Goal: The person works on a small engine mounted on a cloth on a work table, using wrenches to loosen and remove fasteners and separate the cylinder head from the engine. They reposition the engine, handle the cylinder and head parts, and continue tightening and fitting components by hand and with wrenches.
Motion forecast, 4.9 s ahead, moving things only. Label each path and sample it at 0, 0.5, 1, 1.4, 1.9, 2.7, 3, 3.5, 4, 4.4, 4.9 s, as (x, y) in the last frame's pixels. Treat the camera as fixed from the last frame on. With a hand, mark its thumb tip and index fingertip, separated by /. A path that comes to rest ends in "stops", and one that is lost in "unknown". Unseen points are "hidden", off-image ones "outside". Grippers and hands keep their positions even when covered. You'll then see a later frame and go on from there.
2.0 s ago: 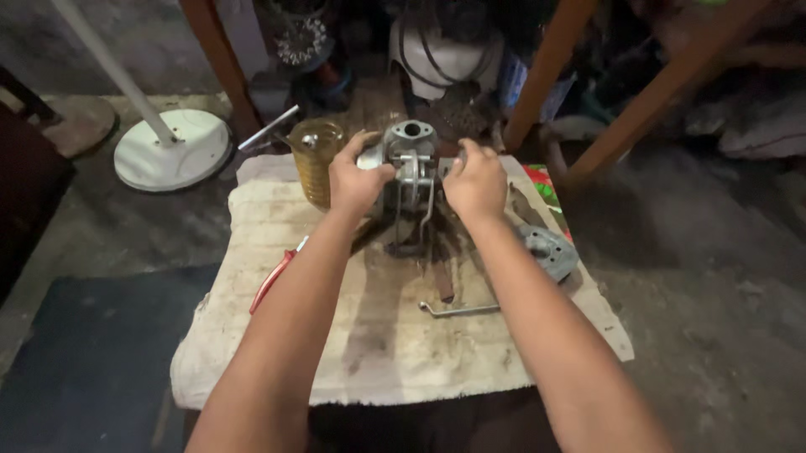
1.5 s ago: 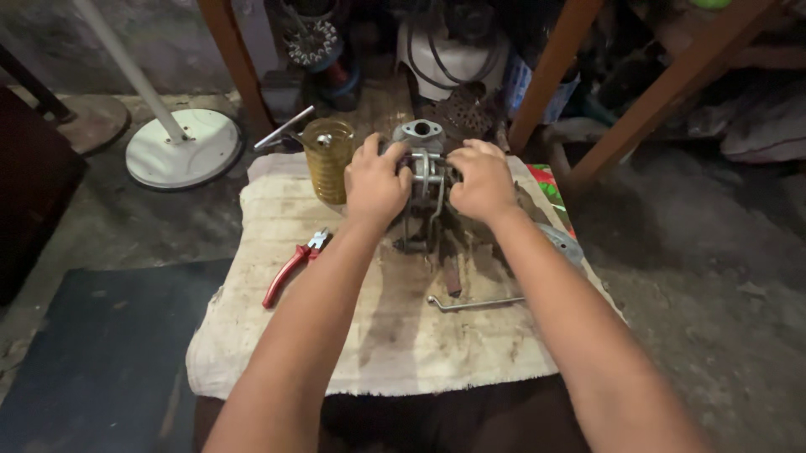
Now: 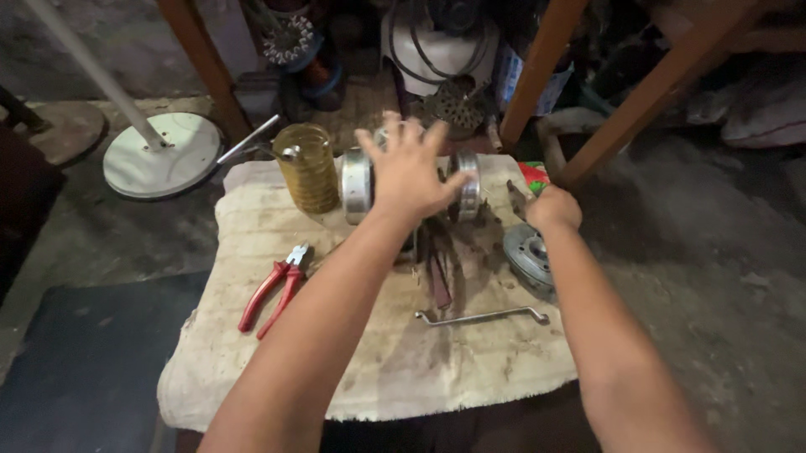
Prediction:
small metal engine: (405, 189) (388, 183) (393, 190) (413, 190) (416, 196) (416, 198) (415, 196) (411, 194) (420, 193) (420, 191) (418, 186)
offset ring wrench: (482, 316) (482, 316) (482, 316) (482, 316) (482, 316) (482, 316) (482, 316) (468, 317) (501, 190) (526, 111) (473, 101)
left hand: (478, 174)/(440, 119) (472, 188)/(456, 137) (482, 194)/(458, 144) (484, 228)/(473, 171) (403, 202)/(402, 179) (392, 208)/(398, 183) (392, 205)/(396, 180) (411, 218)/(390, 172) (424, 222)/(408, 172) (422, 217)/(406, 168) (422, 216)/(406, 164)
right hand: (523, 195)/(541, 196) (533, 197)/(550, 197) (535, 194)/(545, 178) (473, 164)/(460, 155) (455, 179)/(445, 168) (443, 204)/(447, 196) (446, 215)/(445, 188) (480, 313)/(469, 295) (494, 188)/(479, 157) (506, 116)/(496, 110) (467, 88)/(477, 72)

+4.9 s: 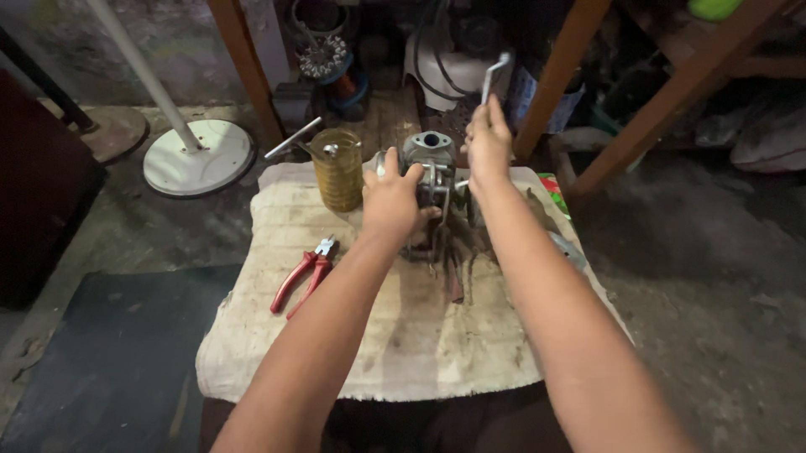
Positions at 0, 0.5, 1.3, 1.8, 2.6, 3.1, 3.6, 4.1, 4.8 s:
small metal engine: (432, 189) (431, 185) (430, 185) (430, 185) (426, 188) (429, 188) (432, 190) (410, 185) (419, 191)
offset ring wrench: (485, 113) (475, 114) (486, 146) (460, 242) (463, 183) (464, 185) (469, 186) (442, 181) (450, 187)
left hand: (436, 217)/(422, 168) (435, 215)/(421, 164) (431, 208)/(420, 163) (430, 212)/(417, 165) (425, 213)/(415, 164) (427, 215)/(418, 169) (424, 211)/(423, 164) (414, 209)/(395, 167) (421, 213)/(405, 172)
right hand: (479, 101)/(489, 87) (478, 102)/(471, 89) (512, 130)/(487, 158) (457, 252)/(454, 246) (449, 192)/(450, 180) (453, 194)/(455, 178) (456, 195)/(456, 178) (434, 189)/(434, 178) (442, 194)/(442, 182)

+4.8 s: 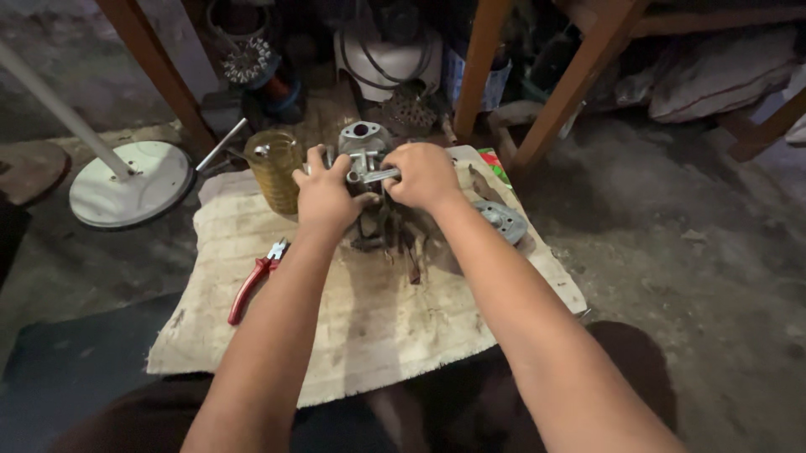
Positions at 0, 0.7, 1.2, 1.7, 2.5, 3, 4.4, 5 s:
offset ring wrench: (395, 172) (404, 177) (403, 181) (408, 175) (403, 168) (401, 173) (410, 177) (411, 176)
left hand: (372, 203)/(350, 164) (379, 202)/(355, 165) (378, 201)/(355, 167) (350, 189)/(352, 172) (352, 187)/(348, 167) (351, 189)/(349, 168) (357, 193)/(359, 169) (358, 195)/(359, 171)
right hand: (390, 181)/(388, 169) (402, 183)/(396, 171) (402, 182)/(395, 171) (399, 183)/(398, 168) (393, 176)/(392, 156) (393, 179)/(390, 168) (409, 182)/(400, 168) (412, 185)/(404, 172)

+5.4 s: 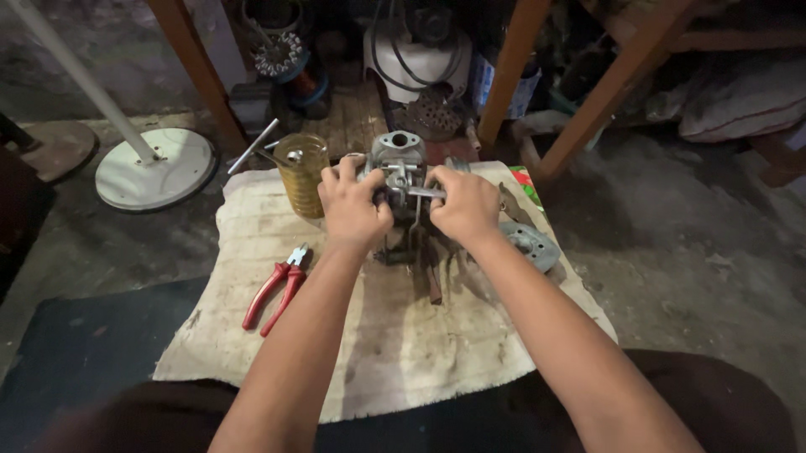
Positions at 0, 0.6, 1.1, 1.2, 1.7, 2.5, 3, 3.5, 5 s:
offset ring wrench: (438, 194) (438, 194) (435, 193) (436, 193) (438, 194) (442, 202) (439, 210) (445, 242) (441, 259)
right hand: (439, 201)/(431, 186) (440, 199)/(428, 184) (439, 201)/(429, 183) (440, 201)/(428, 184) (425, 201)/(425, 185) (422, 194)/(422, 184) (424, 201)/(421, 173) (432, 233)/(433, 226) (433, 194)/(430, 180)

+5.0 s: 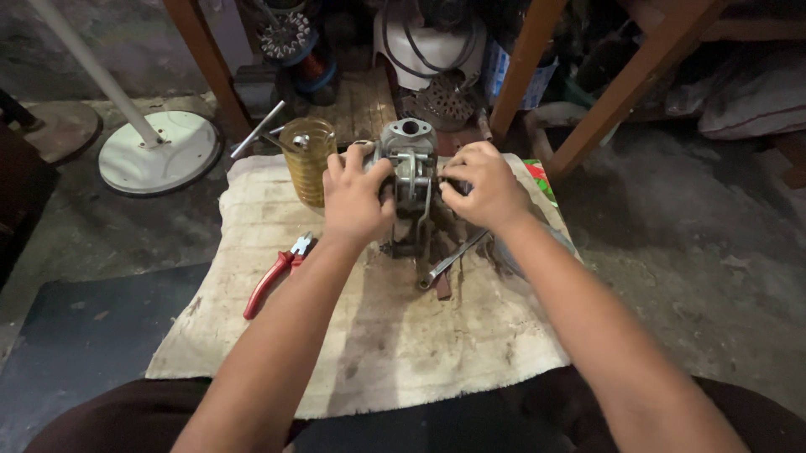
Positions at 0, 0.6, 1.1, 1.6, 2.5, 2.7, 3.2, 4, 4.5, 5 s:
left hand: (387, 198)/(390, 172) (387, 190)/(390, 173) (387, 193)/(390, 173) (386, 196)/(389, 173) (381, 189)/(390, 162) (377, 188)/(390, 162) (379, 183)/(391, 156) (400, 188)/(414, 154) (387, 193)/(397, 162) (386, 205)/(392, 168)
right hand: (445, 188)/(442, 173) (442, 188)/(436, 173) (441, 189)/(440, 175) (439, 185)/(435, 174) (435, 184)/(436, 167) (430, 178)/(431, 164) (431, 173)/(430, 164) (452, 175)/(453, 168) (438, 185)/(441, 169) (437, 188)/(438, 172)

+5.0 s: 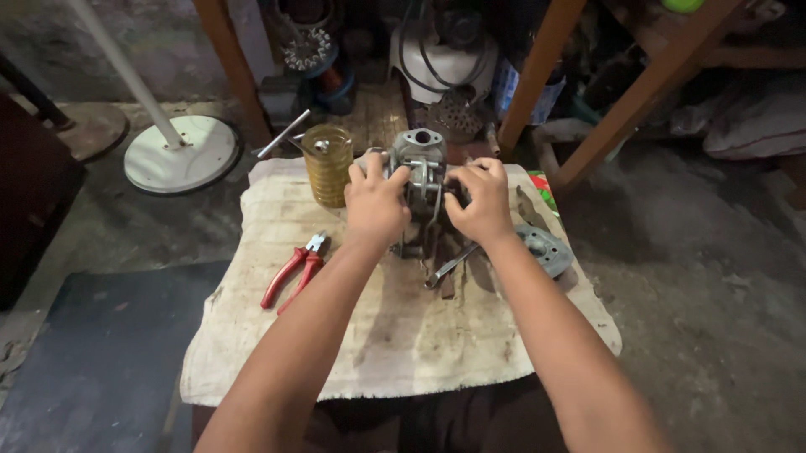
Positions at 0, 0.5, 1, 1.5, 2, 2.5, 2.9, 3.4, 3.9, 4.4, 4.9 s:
right hand: (449, 196)/(450, 180) (446, 195)/(445, 181) (451, 197)/(445, 181) (452, 198)/(450, 173) (451, 198)/(448, 180) (451, 197)/(453, 179) (450, 196)/(451, 176) (451, 196)/(448, 179) (450, 198)/(445, 180) (448, 179)/(442, 161) (444, 183)/(439, 162)

